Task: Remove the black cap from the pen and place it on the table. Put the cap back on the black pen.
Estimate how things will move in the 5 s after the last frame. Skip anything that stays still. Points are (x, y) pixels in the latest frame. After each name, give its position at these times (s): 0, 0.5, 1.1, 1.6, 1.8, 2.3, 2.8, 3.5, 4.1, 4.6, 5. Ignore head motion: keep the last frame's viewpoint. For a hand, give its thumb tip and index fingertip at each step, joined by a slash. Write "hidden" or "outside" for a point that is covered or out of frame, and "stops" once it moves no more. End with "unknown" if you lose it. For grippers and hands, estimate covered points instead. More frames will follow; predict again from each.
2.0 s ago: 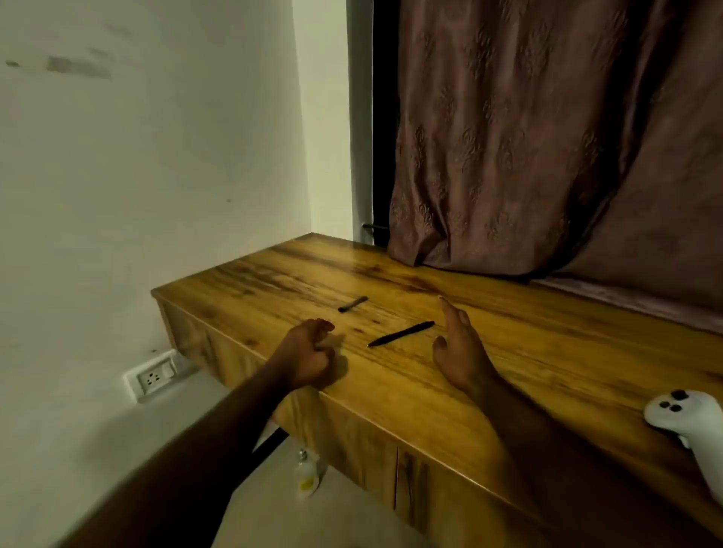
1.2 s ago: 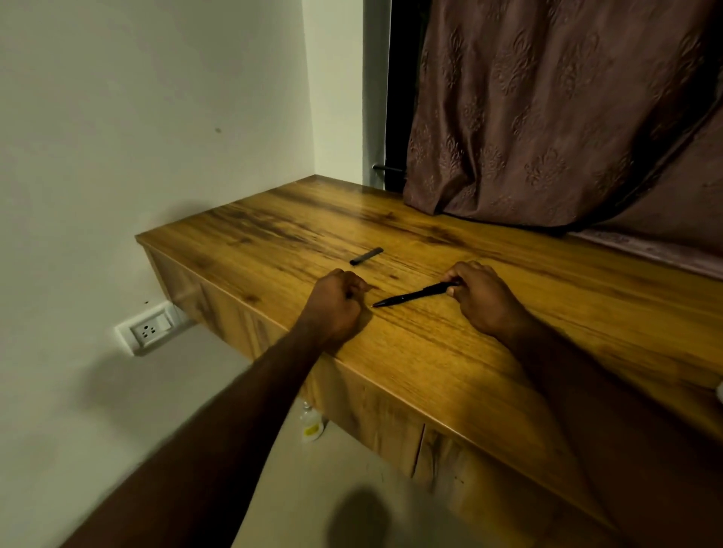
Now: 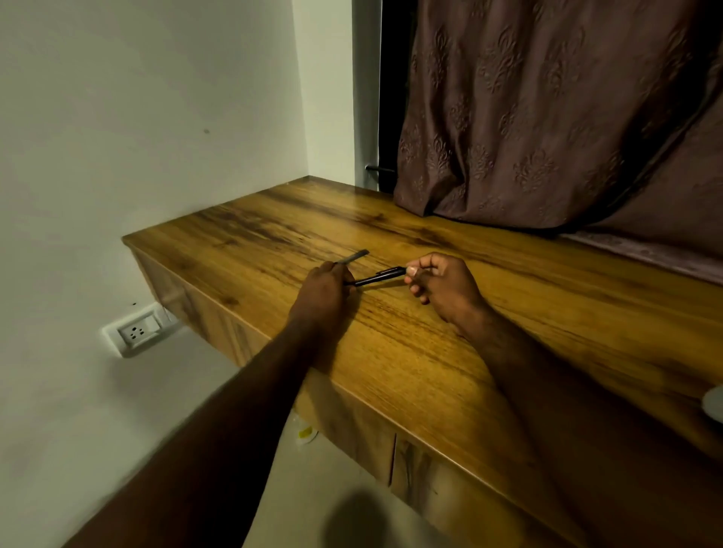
tiny pencil eraser plug: hidden hidden hidden (412, 274) (413, 270) (411, 269) (423, 262) (441, 290) stops
right hand: (410, 270)/(408, 270) (439, 270)/(428, 268) (448, 275)/(433, 267) (424, 263)/(420, 261) (416, 267)/(415, 263) (414, 270)/(412, 272) (427, 263)/(423, 265) (446, 287)/(449, 296) (446, 280)/(451, 289) (449, 280)/(450, 290) (449, 242)/(446, 262)

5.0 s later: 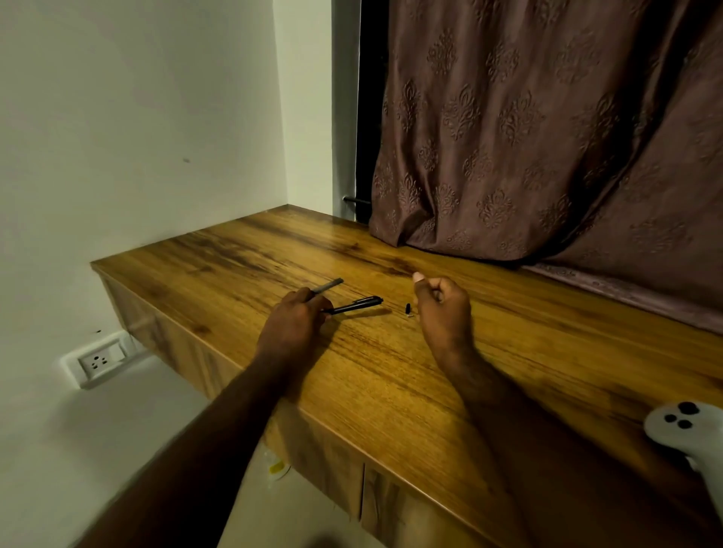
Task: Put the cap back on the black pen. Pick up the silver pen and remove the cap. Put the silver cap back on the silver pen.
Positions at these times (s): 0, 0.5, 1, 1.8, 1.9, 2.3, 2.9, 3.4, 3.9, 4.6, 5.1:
black pen (mechanical pencil): (343, 308) (349, 320) (356, 327) (366, 324) stops
slim silver-grey lead case: (325, 287) (325, 287) (325, 287) (330, 285) (328, 284) (328, 279) (369, 311) (368, 322) (363, 320) (362, 320) (376, 326)
square black lead case cap: (311, 293) (311, 293) (311, 293) hidden hidden hidden (378, 305) (376, 316) (393, 308) (430, 324) hidden
left hand: (335, 320)/(331, 312) (333, 325)/(337, 327) (309, 307)/(319, 309) (323, 286)/(315, 287) (319, 287)/(314, 289) (326, 279)/(324, 272) (378, 310)/(390, 319) (384, 318)/(392, 321) (370, 328)/(375, 325) (370, 324)/(379, 321) (384, 325)/(391, 323)
right hand: (417, 273)/(414, 292) (377, 316)/(377, 310) (386, 318)/(389, 306) (382, 297)/(378, 302) (383, 297)/(378, 301) (377, 301)/(375, 285) (389, 315)/(383, 318) (384, 312)/(378, 307) (398, 309)/(393, 304) (444, 309)/(434, 304) (389, 315)/(381, 336)

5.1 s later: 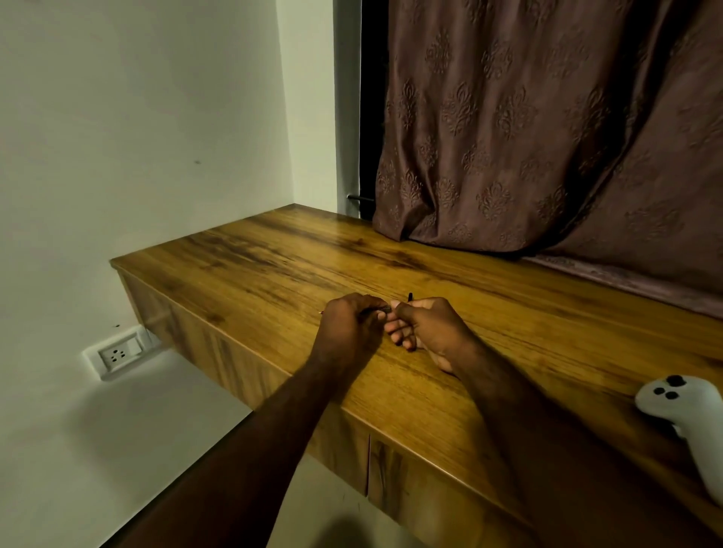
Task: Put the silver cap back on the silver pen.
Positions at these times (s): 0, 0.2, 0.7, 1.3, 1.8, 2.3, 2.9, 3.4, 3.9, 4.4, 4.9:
left hand: (387, 310)/(394, 308) (387, 318)/(398, 312) (385, 331)/(391, 311) (388, 327)/(390, 313) (391, 337)/(389, 311) (393, 333)/(390, 320) (372, 302)/(370, 282) (368, 299)/(375, 290) (360, 300)/(369, 293) (360, 301)/(369, 294) (371, 303)/(377, 302)
right hand: (391, 301)/(384, 321) (394, 301)/(388, 319) (396, 305)/(388, 320) (397, 307)/(389, 320) (396, 307)/(388, 320) (395, 309)/(387, 319) (396, 305)/(390, 320) (395, 303)/(391, 318) (396, 299)/(392, 314) (397, 302)/(391, 309) (403, 294)/(404, 301)

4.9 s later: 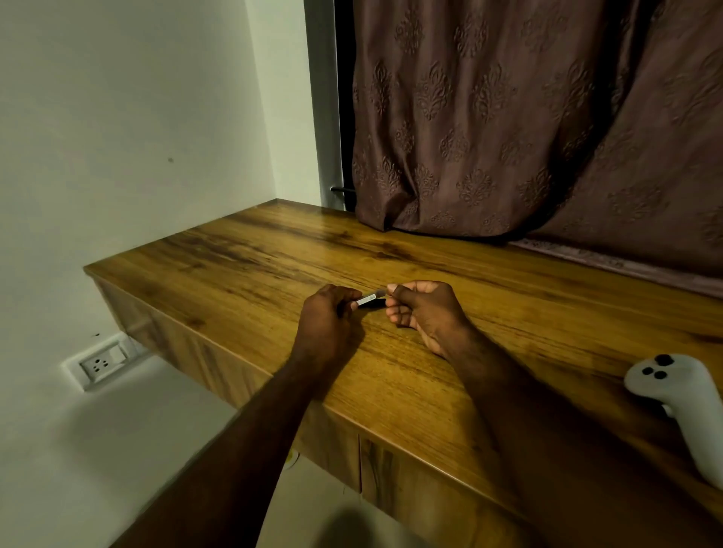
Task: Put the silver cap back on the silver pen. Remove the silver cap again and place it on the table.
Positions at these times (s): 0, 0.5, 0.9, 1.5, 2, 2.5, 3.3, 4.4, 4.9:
slim silver-grey lead case: (367, 299) (365, 297) (357, 288) (334, 276) (322, 281) (350, 283) (340, 281) stops
left hand: (355, 298)/(362, 296) (351, 302)/(360, 298) (347, 295)/(352, 293) (332, 283)/(332, 280) (313, 287)/(315, 285) (340, 289)/(344, 288) (330, 288)/(335, 284) stops
right hand: (388, 287)/(389, 294) (400, 277)/(398, 278) (417, 267)/(412, 270) (421, 268)/(415, 270) (417, 269)/(410, 273) (447, 263)/(443, 267) (409, 276)/(408, 282) (403, 293)/(413, 304) (415, 279)/(420, 298)

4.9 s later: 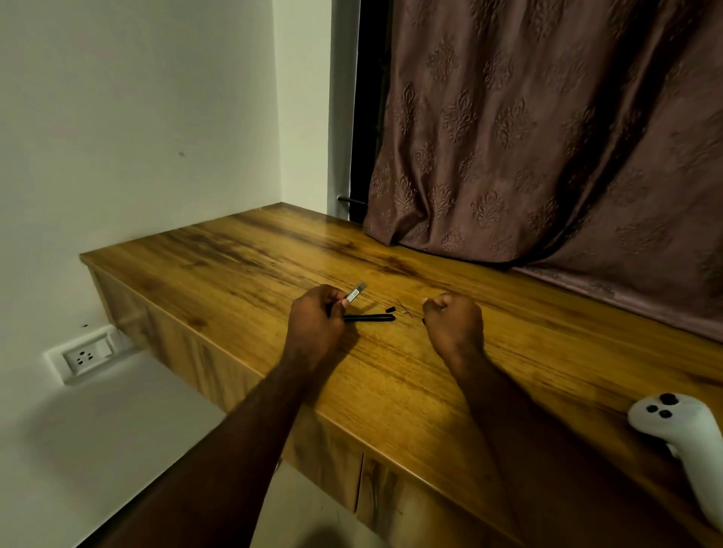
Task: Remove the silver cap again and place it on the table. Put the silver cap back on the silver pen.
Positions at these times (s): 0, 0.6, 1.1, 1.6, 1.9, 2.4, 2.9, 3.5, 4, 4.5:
slim silver-grey lead case: (354, 295) (364, 301) (376, 307) (381, 306) (384, 306) (383, 304) (332, 292) stops
square black lead case cap: hidden hidden hidden (388, 300) (387, 300) (387, 297) (340, 293) hidden hidden hidden
left hand: (341, 300)/(345, 297) (351, 310)/(356, 308) (358, 316)/(362, 309) (358, 319)/(361, 307) (358, 315)/(363, 307) (365, 315)/(366, 305) (320, 304)/(321, 300) (348, 299)/(344, 285) (364, 313)/(358, 305) (364, 316)/(362, 313)
right hand: (425, 297)/(429, 317) (424, 320)/(426, 325) (412, 289)/(407, 285) (396, 299)/(385, 291) (399, 299)/(386, 286) (396, 296)/(404, 284) (426, 289)/(426, 300) (410, 311)/(417, 316) (405, 306)/(415, 307) (424, 298)/(424, 302)

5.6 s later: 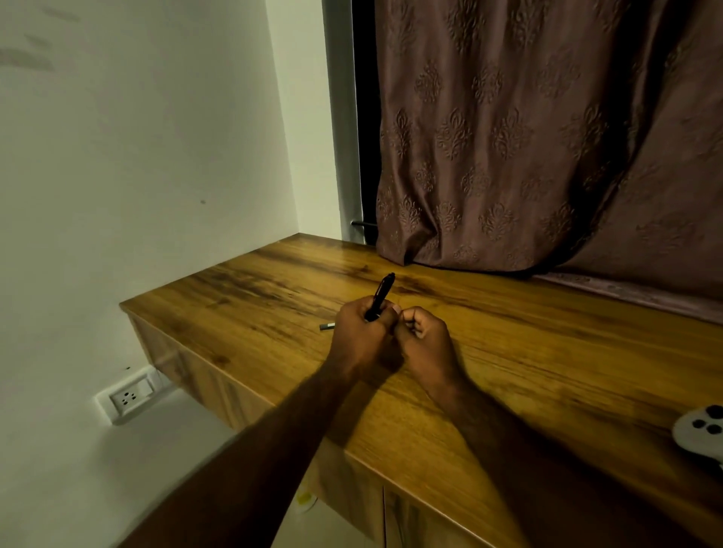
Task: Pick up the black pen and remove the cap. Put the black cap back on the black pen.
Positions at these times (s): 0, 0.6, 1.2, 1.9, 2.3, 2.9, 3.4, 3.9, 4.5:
black pen (mechanical pencil): (375, 306) (374, 326) (381, 325) (376, 327) (371, 325) (368, 325) (362, 325) (364, 333) (369, 329)
left hand: (394, 304)/(397, 312) (381, 324)/(378, 329) (386, 326)/(379, 331) (392, 324)/(379, 333) (390, 326)/(382, 328) (375, 325)/(373, 325) (377, 324)/(372, 323) (385, 325)/(375, 328) (378, 324)/(372, 325)
right hand: (391, 315)/(388, 327) (418, 308)/(418, 304) (409, 310)/(405, 307) (404, 312)/(398, 309) (407, 310)/(396, 305) (410, 318)/(398, 300) (441, 322)/(432, 322) (419, 332)/(418, 333) (435, 314)/(432, 311)

